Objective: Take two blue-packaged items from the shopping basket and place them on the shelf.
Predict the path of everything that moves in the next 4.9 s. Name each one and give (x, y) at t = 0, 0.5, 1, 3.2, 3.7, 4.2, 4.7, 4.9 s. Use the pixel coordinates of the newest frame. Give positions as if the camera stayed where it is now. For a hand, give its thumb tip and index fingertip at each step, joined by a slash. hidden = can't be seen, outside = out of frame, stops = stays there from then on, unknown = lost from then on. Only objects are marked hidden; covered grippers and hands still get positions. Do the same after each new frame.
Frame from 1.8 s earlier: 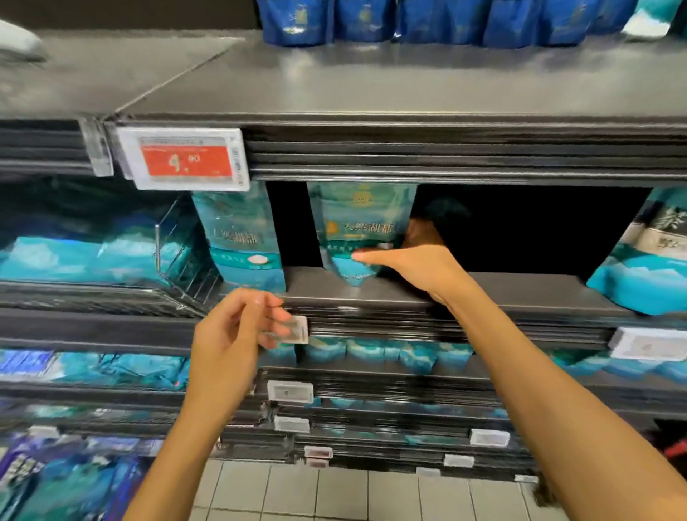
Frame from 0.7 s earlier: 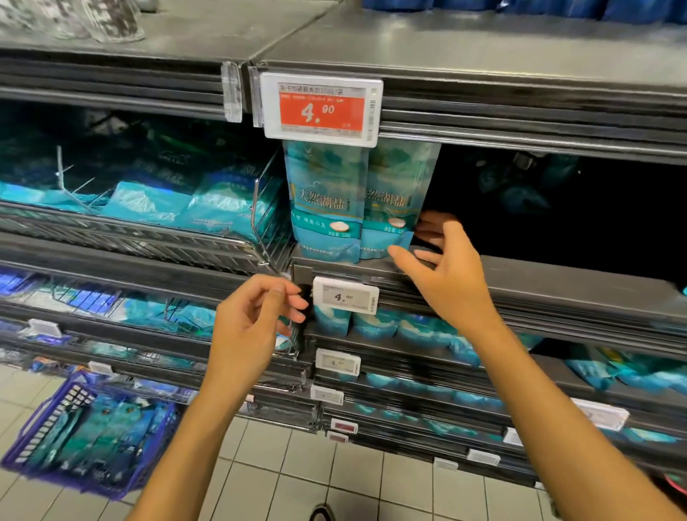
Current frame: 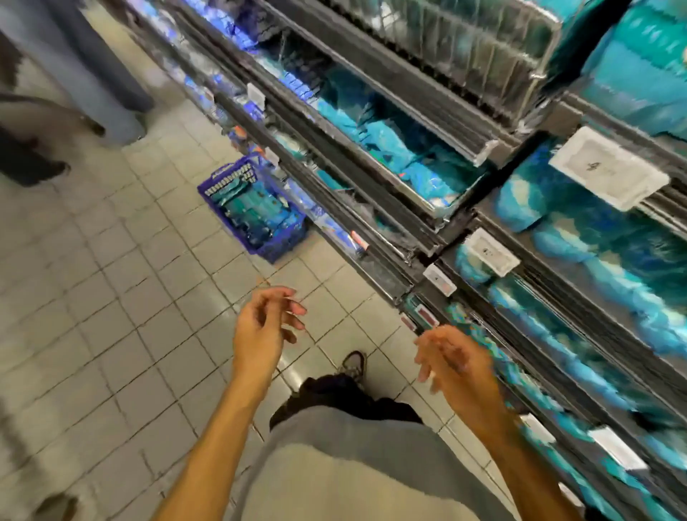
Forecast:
teal salt pouch: hidden hidden hidden (247, 190) (254, 210) (246, 200) (212, 158) (203, 142)
teal salt pouch: hidden hidden hidden hidden (240, 189) (218, 177) (180, 143) (151, 110)
left hand: (274, 298)/(292, 297) (192, 402)/(199, 396) (94, 347)/(104, 339) unknown
right hand: (415, 345)/(415, 351) (298, 317)/(294, 320) (185, 225)/(180, 232) (240, 187)/(247, 193) (259, 200)/(257, 206) (242, 198)/(242, 205) (203, 157)/(209, 166) (191, 139)/(203, 149)

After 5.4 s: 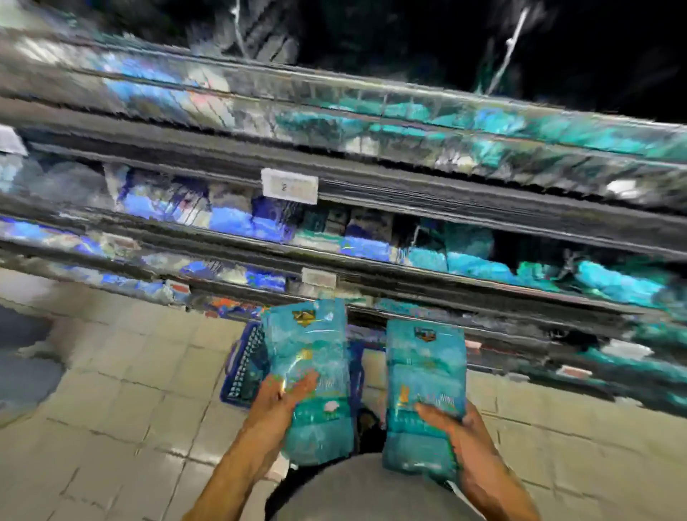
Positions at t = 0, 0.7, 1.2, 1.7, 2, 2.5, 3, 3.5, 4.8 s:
teal salt pouch: (425, 397) outside outside outside outside outside outside outside outside
teal salt pouch: (311, 381) outside outside outside outside outside outside outside outside
left hand: (326, 380)/(314, 368) (684, 481)/(646, 468) outside outside outside outside outside outside outside
right hand: (412, 414)/(412, 392) outside outside outside outside outside outside outside outside

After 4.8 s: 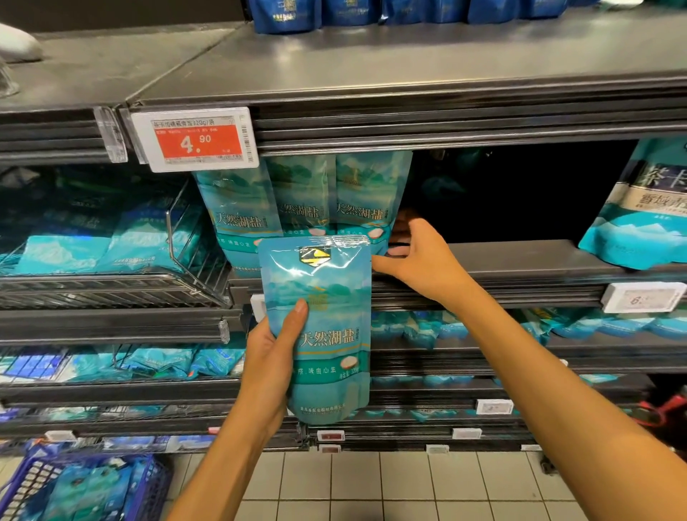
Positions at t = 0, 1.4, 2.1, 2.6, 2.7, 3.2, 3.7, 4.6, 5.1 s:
teal salt pouch: (320, 330) (426, 200) (423, 199) (413, 198) (413, 198) hidden hidden hidden hidden
left hand: (303, 304)/(322, 295) (261, 342)/(285, 345) (238, 353)/(264, 353) (174, 419)/(199, 410) (157, 449)/(182, 439) outside outside outside outside
right hand: (362, 259)/(386, 240) (411, 212)/(422, 214) (410, 233)/(422, 230) (418, 303)/(410, 307) (391, 341)/(383, 353) outside outside outside (3, 508)/outside

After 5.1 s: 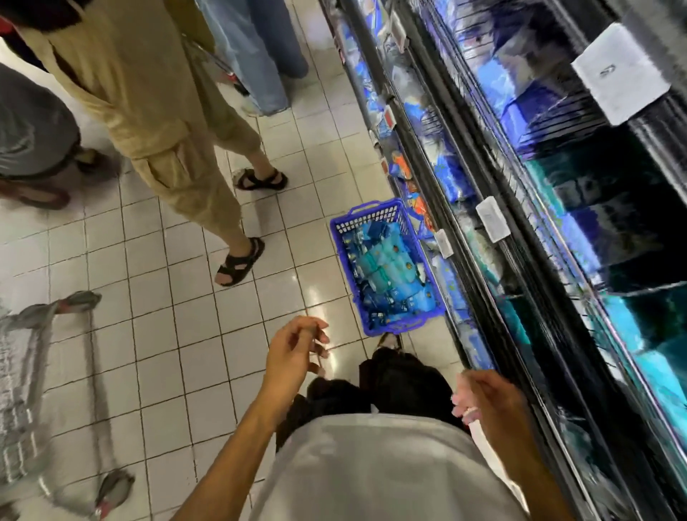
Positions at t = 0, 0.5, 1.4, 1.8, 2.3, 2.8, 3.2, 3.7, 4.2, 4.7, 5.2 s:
teal salt pouch: hidden (372, 233) (381, 254) (365, 259) (344, 265) (330, 253) (359, 241) (479, 379) outside outside hidden
teal salt pouch: hidden (385, 246) (396, 271) (383, 281) (378, 277) (404, 273) (476, 320) outside outside hidden hidden
left hand: (309, 325)/(326, 329) (343, 274)/(354, 278) (376, 269)/(368, 262) (365, 270)/(367, 268) (347, 281)/(348, 278) (334, 288)/(334, 269) (356, 284)/(356, 260) (457, 393)/(475, 367) outside unknown
right hand: (462, 384)/(455, 385) (391, 296)/(388, 298) (384, 269)/(393, 276) (387, 280)/(391, 279) (378, 288)/(370, 289) (399, 285)/(401, 277) (450, 340)/(455, 322) outside outside unknown

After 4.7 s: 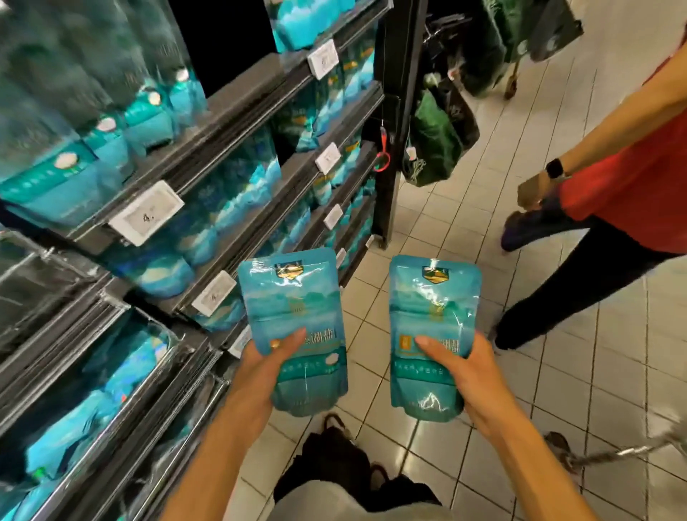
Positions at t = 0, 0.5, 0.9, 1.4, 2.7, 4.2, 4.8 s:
teal salt pouch: (296, 331) (291, 171) (263, 81) (231, 66) (196, 74) stops
teal salt pouch: (432, 336) (399, 204) (340, 120) (288, 91) (257, 98) (232, 91) (230, 88)
left hand: (306, 334)/(300, 314) (293, 147)/(290, 139) (277, 51)/(275, 42) (236, 61)/(215, 52) (213, 104)/(204, 92) (209, 97)/(205, 86) (203, 99)/(198, 90)
right hand: (418, 339)/(420, 321) (364, 151)/(363, 139) (311, 44)/(304, 44) (266, 17)/(262, 4) (233, 25)/(240, 19) (236, 62)/(233, 58) (238, 63)/(234, 52)

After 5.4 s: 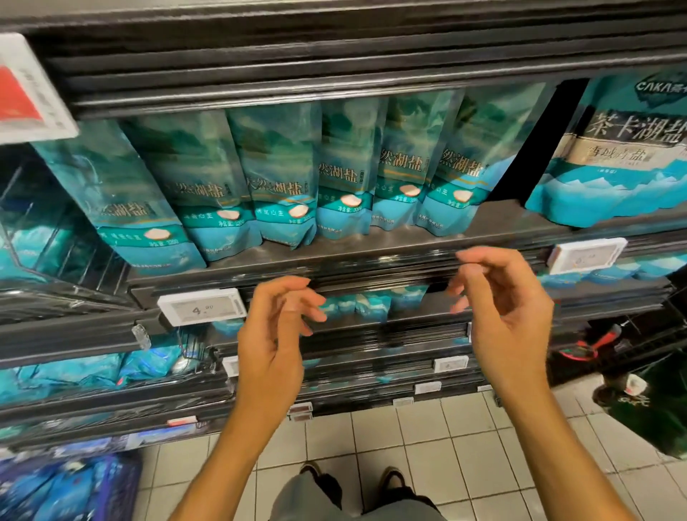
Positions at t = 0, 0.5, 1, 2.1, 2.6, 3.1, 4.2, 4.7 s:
left hand: (288, 291)/(309, 281) (193, 412)/(210, 402) outside outside outside outside unknown
right hand: (470, 265)/(459, 258) (351, 399)/(344, 402) (296, 464)/(295, 467) outside outside outside unknown

